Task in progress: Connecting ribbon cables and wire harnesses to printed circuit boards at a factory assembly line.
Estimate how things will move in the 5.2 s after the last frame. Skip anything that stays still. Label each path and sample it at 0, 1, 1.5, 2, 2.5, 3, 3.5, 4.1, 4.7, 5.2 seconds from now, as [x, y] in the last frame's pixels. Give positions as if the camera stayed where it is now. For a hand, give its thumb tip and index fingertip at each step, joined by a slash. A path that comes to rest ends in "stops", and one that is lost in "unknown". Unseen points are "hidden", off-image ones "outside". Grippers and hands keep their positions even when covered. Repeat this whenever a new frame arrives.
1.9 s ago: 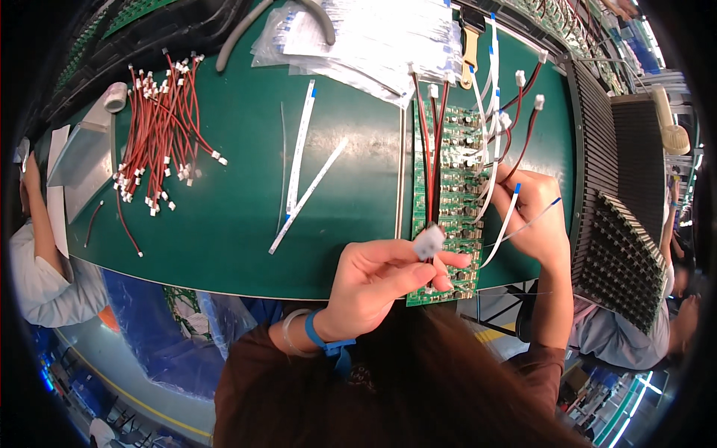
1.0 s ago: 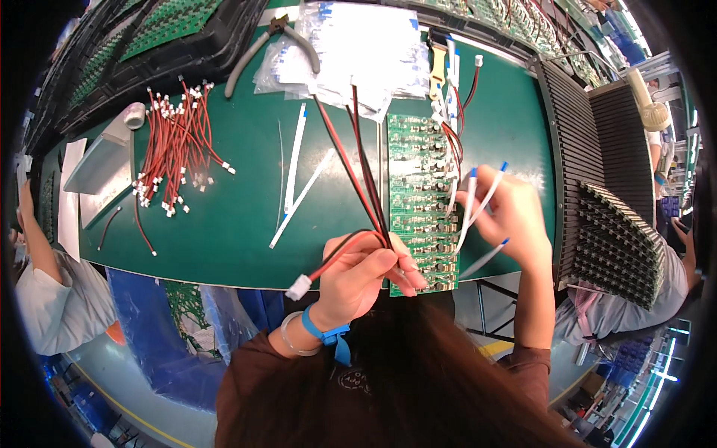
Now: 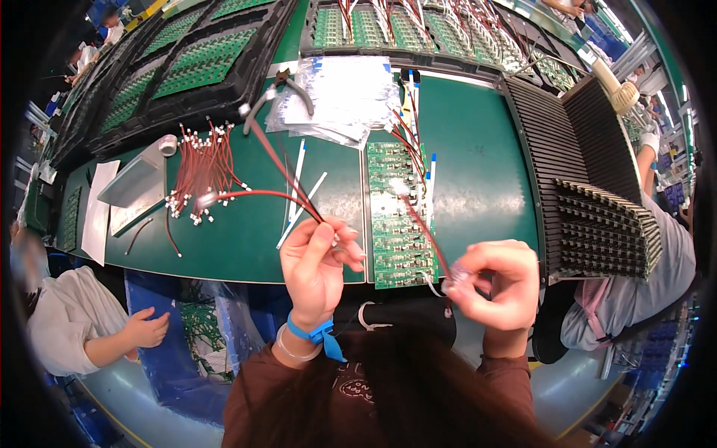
small bunch of red-black wire harnesses: [300, 195] [415, 231] [382, 196] [389, 197] [385, 193] [447, 237] [419, 240] [418, 247] [385, 217] [389, 214]
red-black wire harness: [426, 233] [503, 310] [499, 204] [476, 191] [430, 166] [424, 181] [424, 181] [424, 181] hidden hidden
red-black wire harness: hidden hidden hidden hidden hidden hidden [518, 231] [510, 292] [488, 229] [472, 220]
left hand: [329, 230]/[347, 224] [402, 284]/[415, 279] [390, 236]/[401, 229] [393, 239]/[405, 234] [391, 238]/[403, 228] [415, 297]/[420, 290] [411, 287]/[422, 275] [408, 293]/[417, 282] [394, 250]/[402, 245] [393, 252]/[398, 253]
right hand: [450, 288]/[458, 278] [425, 290]/[438, 278] [452, 207]/[456, 212] [442, 210]/[448, 210] [441, 208]/[446, 212] [419, 290]/[435, 279] [445, 276]/[455, 272] [432, 293]/[448, 282] [446, 227]/[457, 231] [443, 227]/[453, 232]

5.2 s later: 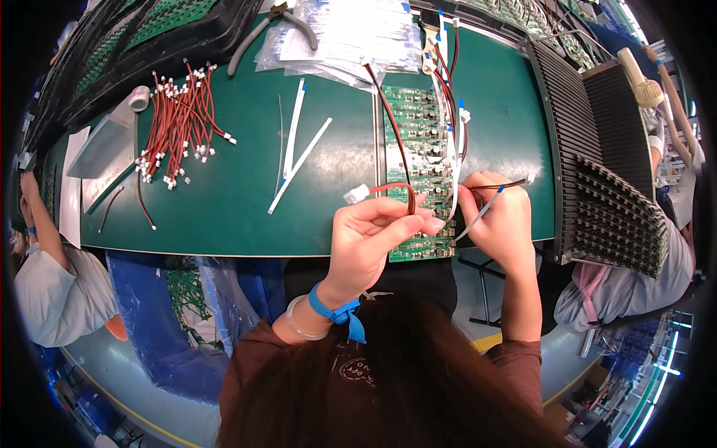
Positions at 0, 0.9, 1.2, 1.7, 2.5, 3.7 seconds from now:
small bunch of red-black wire harnesses: [406, 174] [291, 161] [380, 210] hidden hidden hidden
red-black wire harness: [496, 186] [427, 135] [441, 132] stops
red-black wire harness: hidden hidden hidden [545, 229] [553, 220] [451, 171]
red-black wire harness: hidden hidden hidden [373, 247] [356, 214] [336, 176]
left hand: [409, 220]/[416, 222] [342, 207]/[358, 196] [413, 270]/[409, 269] [440, 275]/[453, 266] [428, 245]/[435, 244] [407, 219]/[414, 217]
right hand: [460, 190]/[471, 197] [459, 159]/[467, 168] [444, 285]/[456, 269] [492, 254]/[492, 257] [485, 231]/[488, 237] [450, 188]/[461, 197]

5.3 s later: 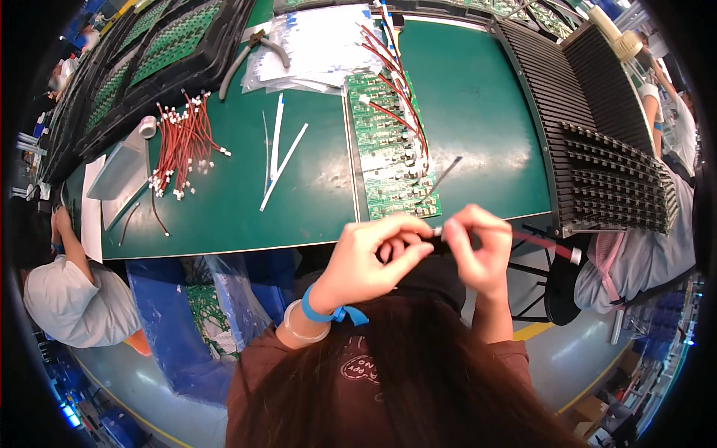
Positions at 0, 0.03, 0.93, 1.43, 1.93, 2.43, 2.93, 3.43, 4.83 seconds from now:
red-black wire harness: [518, 235] [514, 221] [408, 167] [401, 185] stops
red-black wire harness: hidden hidden hidden hidden [187, 125] [279, 156] [517, 258] [512, 178] [475, 164]
left hand: [420, 246]/[422, 232] [416, 238]/[418, 222] [391, 218]/[392, 204] [230, 143]/[218, 161] [188, 160]/[197, 177] [365, 280]/[356, 283] [431, 272]/[427, 272] [398, 216]/[398, 210] [400, 225]/[394, 193]
right hand: [442, 228]/[445, 235] [447, 213]/[450, 220] [431, 186]/[440, 185] [466, 194]/[474, 197] unknown

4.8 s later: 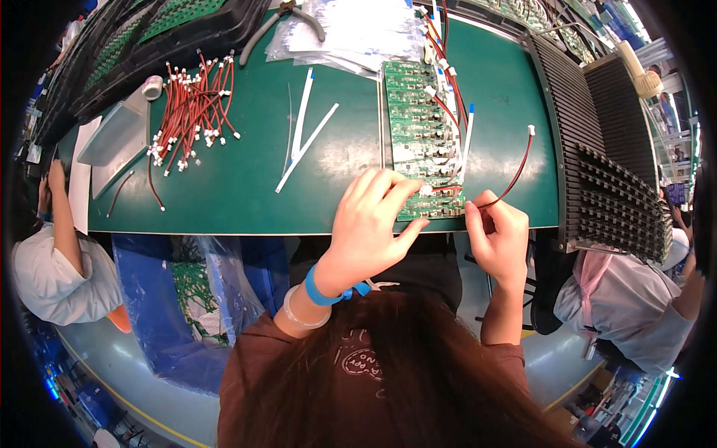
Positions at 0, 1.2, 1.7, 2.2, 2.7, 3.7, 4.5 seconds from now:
red-black wire harness: [516, 176] [469, 168] stops
red-black wire harness: [152, 186] [152, 186] [153, 166] [132, 172] [120, 192] [112, 190] [112, 190]
pile of red-black wire harnesses: [194, 110] [194, 110] [194, 110] [194, 110] [194, 110] [206, 103] [187, 109]
left hand: [420, 222]/[419, 189] [282, 181]/[261, 144] [165, 183]/[159, 189] [143, 148]/[142, 159] [122, 196]/[116, 196] [211, 91]/[182, 100] [327, 176]/[322, 132]
right hand: [468, 207]/[476, 215] [484, 205]/[497, 215] [492, 181]/[498, 196] [494, 180]/[499, 196] [498, 180]/[502, 196] [496, 179]/[499, 196] [497, 201]/[494, 202]

